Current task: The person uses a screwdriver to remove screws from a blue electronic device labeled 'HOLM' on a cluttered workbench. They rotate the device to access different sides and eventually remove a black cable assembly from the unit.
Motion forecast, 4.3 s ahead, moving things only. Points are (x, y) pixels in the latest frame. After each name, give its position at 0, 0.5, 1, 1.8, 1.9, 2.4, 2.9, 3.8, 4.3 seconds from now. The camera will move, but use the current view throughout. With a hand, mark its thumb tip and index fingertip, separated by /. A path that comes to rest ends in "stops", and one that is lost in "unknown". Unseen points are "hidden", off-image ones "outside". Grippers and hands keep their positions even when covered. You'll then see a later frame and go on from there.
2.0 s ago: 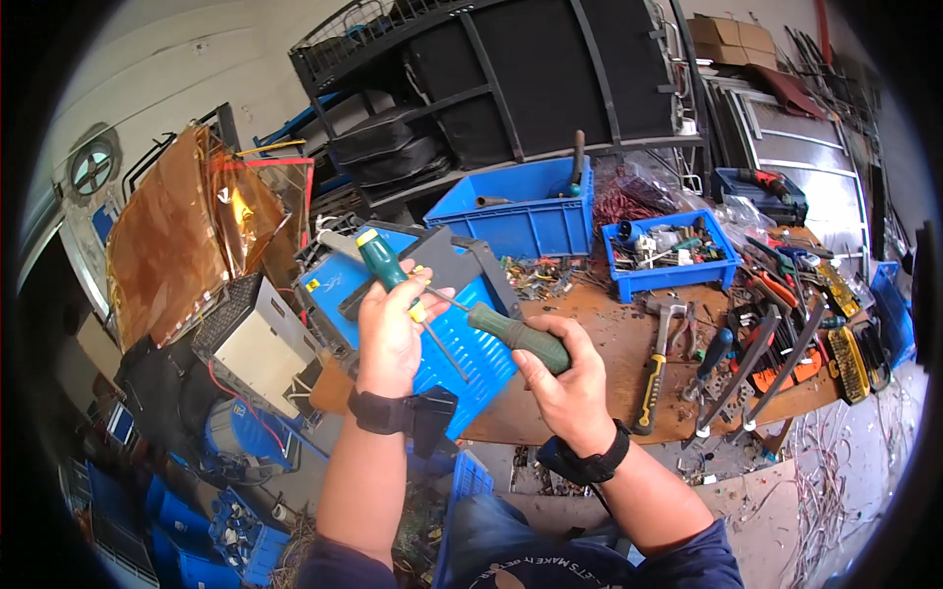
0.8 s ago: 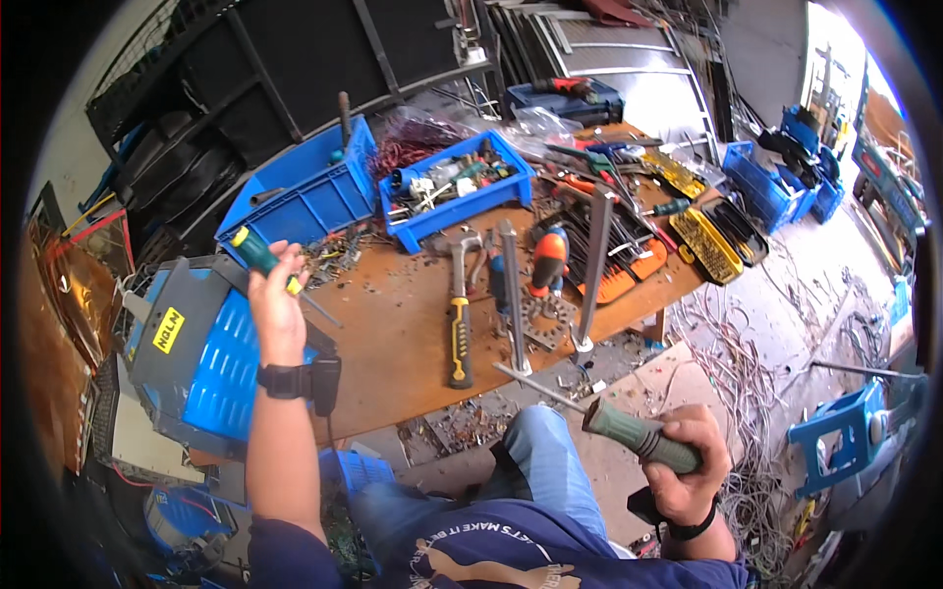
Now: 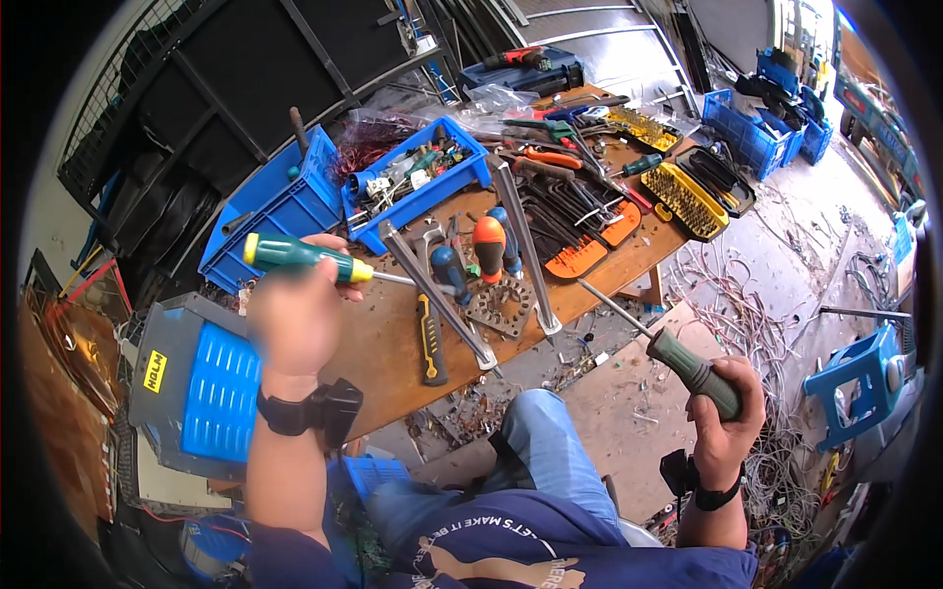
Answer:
green and yellow screwdriver: (336, 268) (399, 271) (418, 269) (464, 282) (467, 283) (479, 291) stops
olive-handled flathead screwdriver: (666, 349) (665, 346) (667, 347) (658, 352) (659, 353) (665, 359) (485, 446) (377, 385) (366, 390)
left hand: (324, 259)/(336, 240) (420, 279)/(414, 256) (435, 284)/(426, 250) (480, 306)/(469, 261) (481, 308)/(470, 266) (464, 312)/(450, 263) (301, 465)/(289, 456) (246, 527)/(247, 521) (152, 499)/(155, 488)
right hand: (695, 402)/(716, 368) (690, 397)/(713, 366) (691, 395)/(712, 364) (682, 402)/(702, 372) (684, 401)/(703, 371) (713, 392)/(716, 359) (532, 455)/(515, 425) (408, 386)/(405, 388) (362, 450)/(357, 433)

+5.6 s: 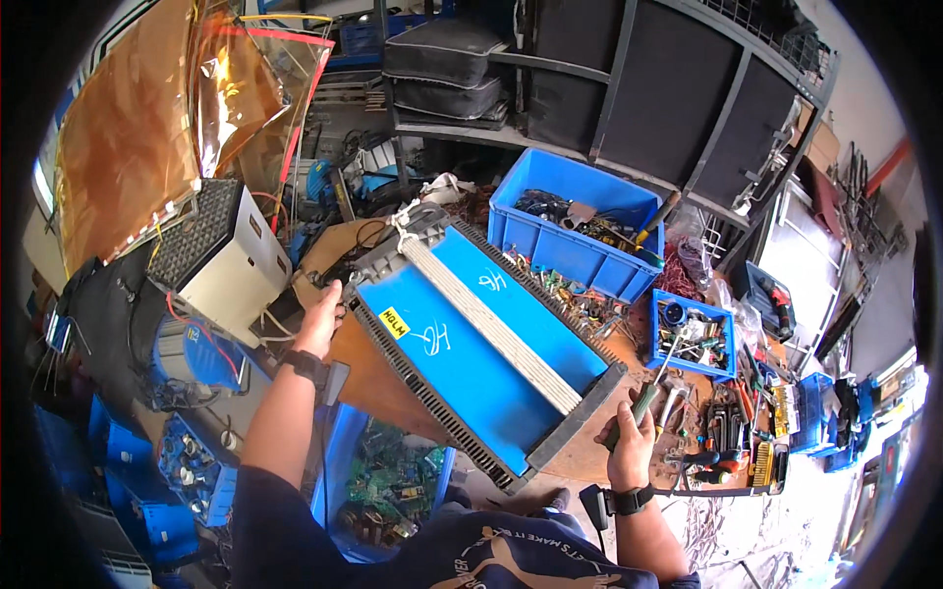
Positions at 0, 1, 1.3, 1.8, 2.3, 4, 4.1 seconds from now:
olive-handled flathead screwdriver: (650, 393) (640, 376) (634, 398) (625, 389) (621, 393) (655, 279) (660, 278)
blue and black HQLM welding machine: (483, 346) (474, 350) (477, 352) (482, 347) (479, 347) (508, 345) (511, 342)
left hand: (334, 282)/(339, 289) (328, 275)/(337, 277) (334, 276)/(341, 284) (344, 283)/(349, 286) (340, 281)/(356, 285) (397, 378)/(374, 373) (399, 378)/(375, 374)
right hand: (626, 403)/(626, 392) (619, 389)/(616, 381) (615, 404)/(608, 409) (624, 385)/(603, 399) (619, 384)/(600, 392) (649, 290)/(635, 297) (651, 290)/(636, 296)

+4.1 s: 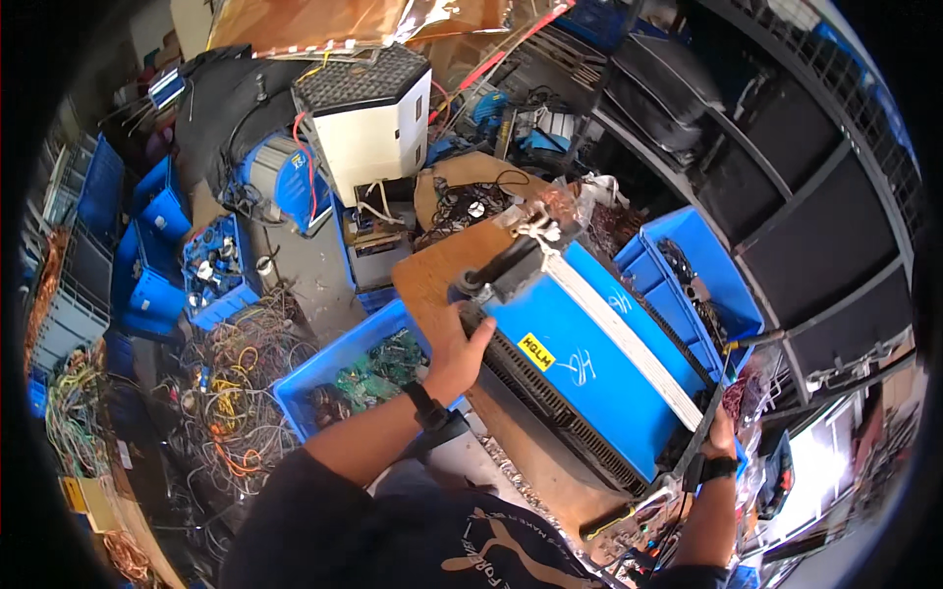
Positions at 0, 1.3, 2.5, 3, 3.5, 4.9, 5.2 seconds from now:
olive-handled flathead screwdriver: (729, 392) (727, 507) (706, 473) (688, 492) (665, 500) stops
black power cable with blue plug: (477, 286) (487, 302) (420, 258) (467, 262) (429, 214) (431, 267) (442, 292)
left hand: (489, 320)/(467, 302) (481, 318)/(478, 289) (462, 306)/(423, 240) (508, 307)/(467, 240) (404, 192)/(390, 187) (388, 246)/(401, 252) (407, 274)/(423, 279)
right hand: (717, 395)/(701, 392) (716, 514)/(710, 520) (685, 487)/(682, 489) (666, 504)/(669, 496) (640, 513)/(646, 506) (645, 518)/(648, 516) (649, 516)/(652, 513)

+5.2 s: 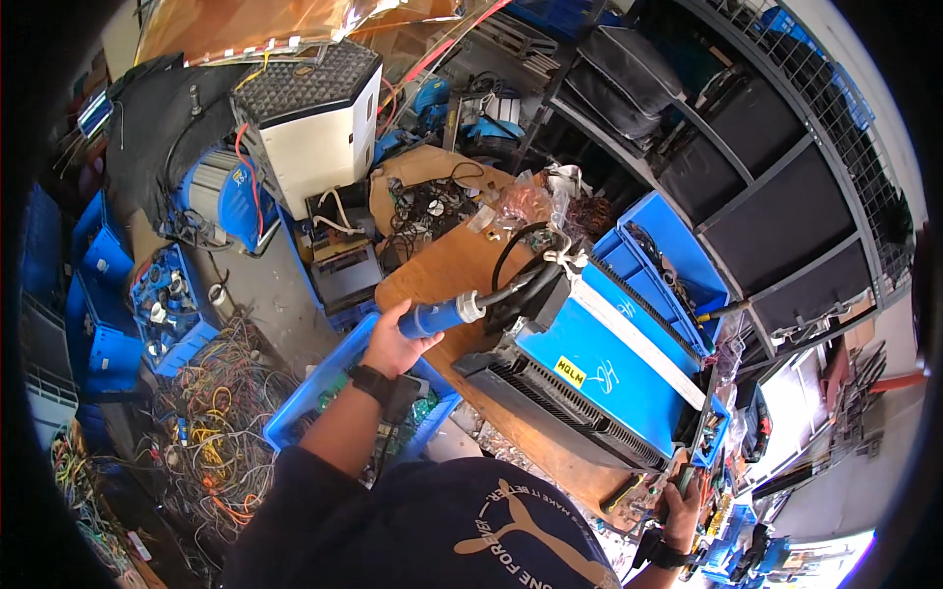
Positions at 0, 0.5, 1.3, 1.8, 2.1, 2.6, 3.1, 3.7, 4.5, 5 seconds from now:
olive-handled flathead screwdriver: (687, 473) (685, 474) (671, 480) (667, 485) (664, 485) (662, 485) (659, 485) (652, 497) (651, 485) (649, 447)
black power cable with blue plug: (445, 315) (461, 330) (469, 325) (467, 322) (463, 320) (463, 320) (452, 311) (452, 287) (450, 324) (454, 325)
left hand: (404, 301)/(420, 303) (427, 314)/(445, 321) (444, 333)/(447, 335) (447, 342)/(443, 319) (453, 350)/(441, 317) (457, 348)/(452, 321) (439, 330)/(435, 296) (435, 297)/(448, 267) (433, 356)/(427, 325) (441, 357)/(432, 333)
right hand: (671, 484)/(672, 481) (669, 487)/(671, 483) (654, 497)/(657, 486) (651, 499)/(653, 494) (647, 499)/(649, 494) (645, 501)/(645, 496) (643, 499)/(646, 499) (635, 509)/(639, 503) (635, 498)/(639, 493) (640, 470)/(652, 458)

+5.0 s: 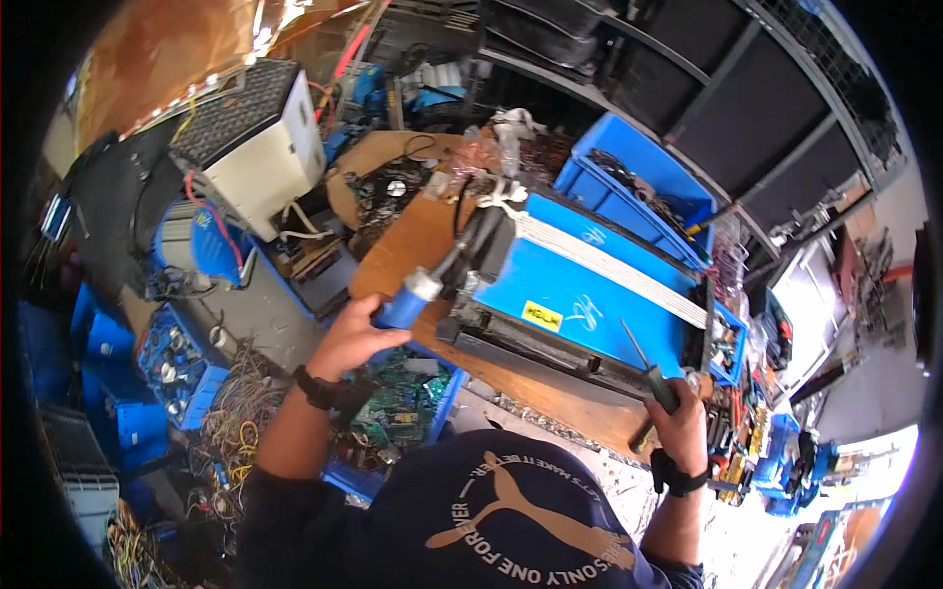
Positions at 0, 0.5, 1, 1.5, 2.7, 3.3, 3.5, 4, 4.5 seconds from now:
olive-handled flathead screwdriver: (656, 378) (727, 386) (707, 386) (705, 374) (702, 315) (712, 321) (714, 320) (694, 415) (675, 425)
blue and black HQLM welding machine: (582, 294) (582, 294) (582, 294) (582, 294) (571, 289) (567, 293) (568, 290) (560, 286) (560, 286)
black power cable with blue plug: (410, 299) (431, 281) stops
left hand: (408, 335)/(397, 313) (404, 281)/(400, 259) (495, 168)/(487, 150) (639, 294)/(644, 263) (662, 297)/(656, 297) (470, 256)/(459, 221) (444, 268)/(428, 236) (461, 235)/(441, 198) (440, 211)/(428, 193)
right hand: (650, 405)/(662, 390) (707, 390)/(710, 385) (687, 388)/(689, 385) (691, 377)/(697, 378) (687, 336)/(702, 331) (692, 334)/(703, 334) (692, 332)/(704, 332) (683, 423)/(681, 421) (666, 437)/(666, 434)

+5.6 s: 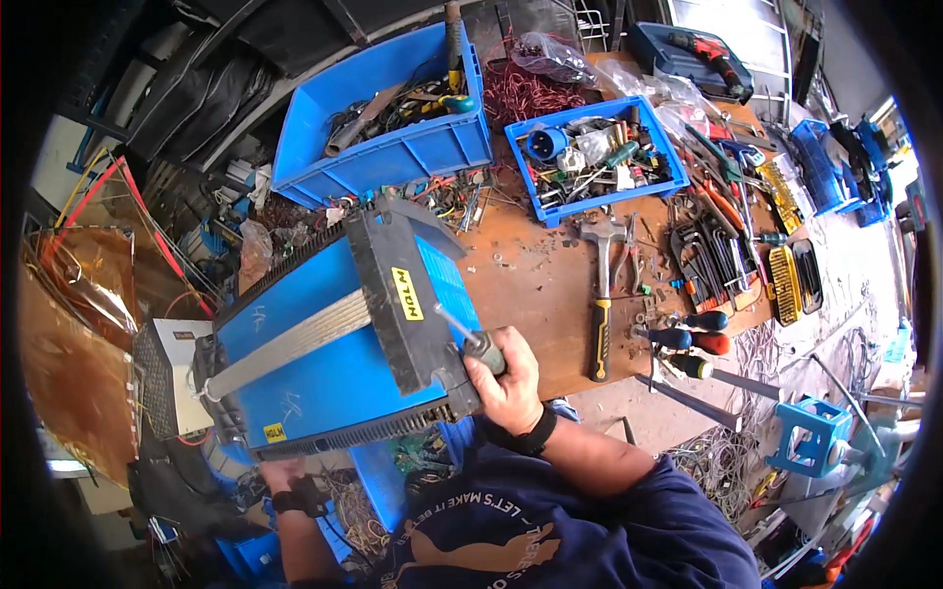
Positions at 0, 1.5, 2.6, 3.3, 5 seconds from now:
olive-handled flathead screwdriver: (476, 345) (513, 339) (562, 156) (524, 272) (493, 290)
blue and black HQLM welding machine: (339, 339) (348, 342) (363, 316) (359, 310) (351, 308)
left hand: (259, 442)/(276, 431) (265, 453)/(273, 432) (361, 470)/(364, 459) (413, 520)/(408, 508) (217, 345)/(234, 338)
right hand: (469, 362)/(476, 341) (493, 359)/(504, 332) (543, 182)/(557, 148) (510, 295)/(520, 262) (469, 323)/(489, 308)

